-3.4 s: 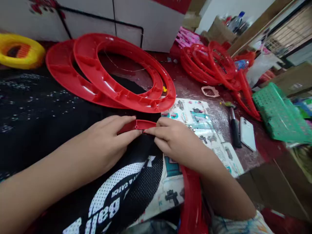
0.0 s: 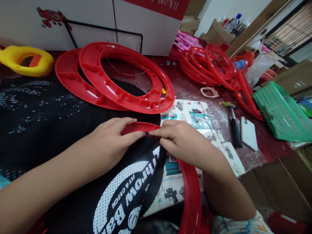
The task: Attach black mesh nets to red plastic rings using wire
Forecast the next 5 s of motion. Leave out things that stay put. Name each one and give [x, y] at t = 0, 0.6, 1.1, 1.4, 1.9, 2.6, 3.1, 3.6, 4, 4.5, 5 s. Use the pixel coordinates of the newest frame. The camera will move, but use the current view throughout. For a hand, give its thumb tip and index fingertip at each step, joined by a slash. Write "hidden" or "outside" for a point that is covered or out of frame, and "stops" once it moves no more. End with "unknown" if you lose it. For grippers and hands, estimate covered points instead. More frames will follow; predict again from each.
red plastic ring with pegs: [127, 194] [128, 194] [130, 193] [127, 197] [126, 202] [127, 203] [124, 195] [125, 198] [127, 195] stops
black Throw Ball mesh net: [115, 187] [116, 187] [117, 185] [116, 188] [116, 197] [122, 194] [116, 189] [118, 189] stops
right hand: [160, 135]/[147, 135] [166, 132]/[153, 127] [166, 133]/[155, 126] [164, 134]/[154, 129] [150, 154]/[157, 153] [160, 139]/[142, 138] [152, 135]/[143, 135] [153, 140]/[147, 143] [162, 132]/[152, 128] [163, 133]/[153, 131] [163, 131]/[154, 129]

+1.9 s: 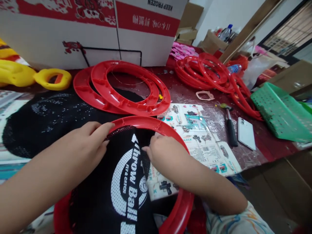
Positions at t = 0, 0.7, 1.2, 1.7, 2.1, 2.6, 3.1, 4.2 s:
red plastic ring with pegs: [124, 189] [125, 186] [122, 181] [124, 183] [125, 180] [125, 180] [125, 180] [112, 181]
black Throw Ball mesh net: [116, 184] [120, 179] [116, 176] [118, 177] [119, 174] [119, 177] [119, 177] [108, 181]
right hand: [146, 149]/[153, 150] [153, 135]/[138, 135] [146, 133]/[140, 134] [148, 137]/[143, 140] [156, 130]/[148, 128] [157, 132]/[148, 130] [157, 130]/[149, 128] [143, 149]/[144, 153]

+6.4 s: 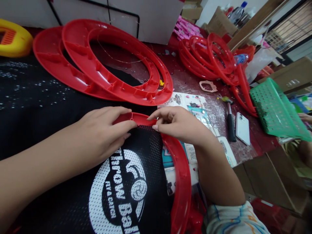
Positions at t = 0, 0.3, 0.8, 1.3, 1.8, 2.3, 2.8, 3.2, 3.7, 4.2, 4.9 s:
red plastic ring with pegs: [112, 187] [111, 188] [108, 187] [100, 191] [118, 196] [107, 194] [110, 193] [112, 191] [111, 189] [111, 188] [114, 187]
black Throw Ball mesh net: [107, 185] [107, 186] [105, 187] [106, 189] [122, 195] [116, 193] [119, 190] [120, 190] [119, 188] [119, 188] [121, 188]
left hand: [127, 133]/[134, 126] [127, 133]/[134, 126] [123, 136]/[138, 126] [114, 120]/[126, 111] [142, 129]/[144, 128] [136, 124]/[134, 129] [133, 118]/[130, 124] [134, 120]/[130, 128] [134, 119]/[130, 126] [134, 120]/[130, 126] [137, 130]/[138, 120]
right hand: [154, 126]/[146, 122] [156, 128]/[148, 126] [161, 129]/[153, 127] [148, 147]/[154, 146] [155, 143]/[152, 142] [153, 135]/[140, 140] [151, 127]/[141, 131] [160, 125]/[142, 120] [157, 124]/[137, 117] [157, 124]/[144, 118] [157, 125]/[144, 120]

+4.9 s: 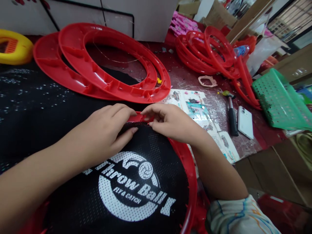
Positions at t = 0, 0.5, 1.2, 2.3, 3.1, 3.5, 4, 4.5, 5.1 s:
red plastic ring with pegs: [115, 182] [109, 189] [108, 185] [113, 183] [102, 182] [104, 188] [106, 189] [108, 184] [111, 183]
black Throw Ball mesh net: [122, 183] [117, 193] [115, 189] [118, 187] [109, 184] [113, 191] [113, 192] [113, 187] [114, 187]
left hand: [135, 128]/[137, 118] [112, 128]/[109, 119] [137, 122]/[130, 130] [137, 122]/[133, 127] [118, 119]/[122, 110] [113, 129]/[116, 120] [132, 126]/[128, 132] [134, 121]/[125, 126] [133, 122]/[123, 128]
right hand: [155, 122]/[142, 117] [147, 147]/[156, 148] [151, 130]/[139, 133] [158, 127]/[147, 122] [150, 142]/[161, 148] [144, 142]/[151, 147] [148, 133]/[148, 132] [153, 123]/[147, 120] [154, 125]/[148, 121]

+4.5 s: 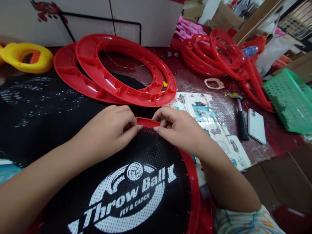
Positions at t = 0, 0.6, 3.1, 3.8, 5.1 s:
red plastic ring with pegs: [117, 187] [119, 186] [129, 206] outside hidden
black Throw Ball mesh net: [122, 190] [123, 191] [137, 193] outside hidden
left hand: [141, 125]/[132, 130] [140, 126]/[131, 132] outside/[65, 189] unknown

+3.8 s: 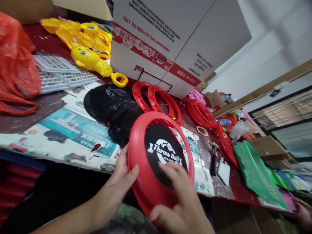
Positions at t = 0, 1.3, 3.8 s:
red plastic ring with pegs: [159, 169] [172, 149] [160, 157]
black Throw Ball mesh net: [165, 156] hidden [169, 148]
smooth red plastic cover ring: [162, 164] [183, 151] [165, 155]
left hand: [138, 159]/[132, 140] [181, 186]/[166, 135] [150, 186]/[141, 152]
right hand: [153, 199]/[161, 160] [180, 211]/[191, 188] [155, 201]/[159, 172]

